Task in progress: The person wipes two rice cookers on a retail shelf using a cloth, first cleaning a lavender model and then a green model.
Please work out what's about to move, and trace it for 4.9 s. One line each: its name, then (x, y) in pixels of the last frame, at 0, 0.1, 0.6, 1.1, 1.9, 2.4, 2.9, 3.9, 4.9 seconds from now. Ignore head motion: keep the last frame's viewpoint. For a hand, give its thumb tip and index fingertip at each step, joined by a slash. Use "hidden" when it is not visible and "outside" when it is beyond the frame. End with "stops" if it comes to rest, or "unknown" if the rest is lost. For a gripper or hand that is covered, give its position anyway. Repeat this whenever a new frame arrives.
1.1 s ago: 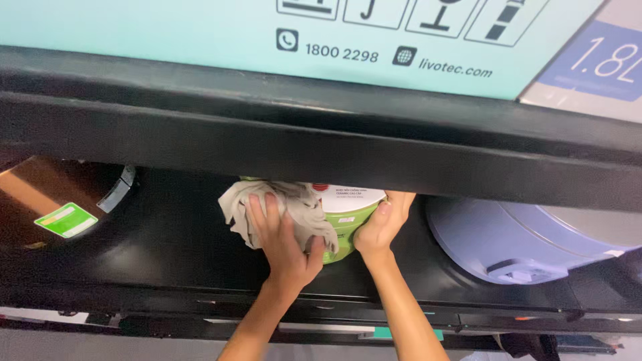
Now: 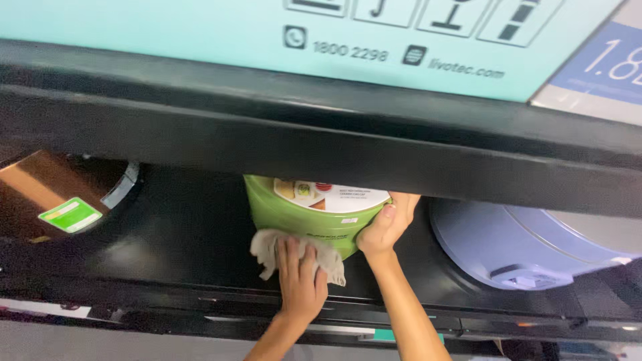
grey cleaning cloth: (298, 254) (288, 235) (283, 259) (274, 209) (294, 215) (288, 231) (291, 259) (292, 229) (294, 208)
green rice cooker: (317, 213) (320, 207) (308, 203) (321, 212) (339, 209) (328, 210) (327, 214) (328, 211) (338, 212)
left hand: (323, 267)/(309, 247) (317, 250)/(302, 227) (312, 271)/(295, 245) (298, 229)/(283, 196) (333, 239)/(324, 210) (323, 245)/(312, 222) (315, 270)/(287, 240) (316, 247)/(289, 220) (319, 225)/(288, 198)
right hand: (388, 206)/(380, 177) (387, 206)/(379, 177) (316, 212)/(322, 187) (363, 210)/(358, 193) (371, 208)/(366, 188) (363, 213)/(359, 191) (364, 212)/(361, 190) (366, 211)/(363, 191) (368, 208)/(364, 190)

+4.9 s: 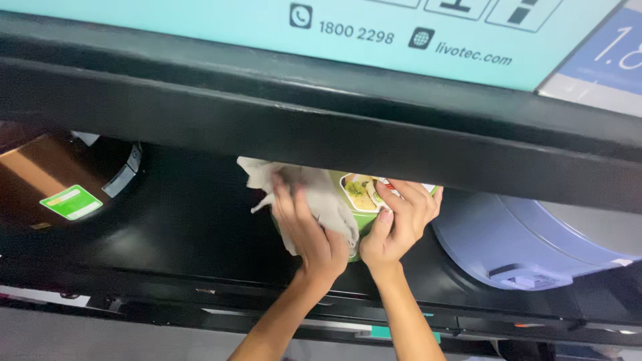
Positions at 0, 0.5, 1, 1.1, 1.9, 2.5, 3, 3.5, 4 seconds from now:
grey cleaning cloth: (304, 204) (300, 237) (310, 252) (311, 253) (310, 248) (297, 240) (288, 206) (288, 224) (291, 240)
green rice cooker: (351, 209) (343, 207) (342, 207) (342, 206) (341, 209) (328, 209) (332, 215) (317, 207) (317, 205)
left hand: (329, 222)/(298, 194) (330, 248)/(300, 229) (342, 261)/(316, 248) (341, 265)/(313, 249) (341, 260)/(320, 243) (327, 255)/(308, 236) (312, 216)/(296, 183) (316, 248)/(294, 220) (322, 256)/(303, 234)
right hand: (382, 206)/(378, 186) (381, 209)/(377, 187) (383, 207)/(379, 184) (384, 207)/(381, 185) (383, 208)/(380, 185) (367, 203)/(365, 188) (366, 208)/(364, 186) (362, 206)/(359, 184) (360, 205)/(357, 183)

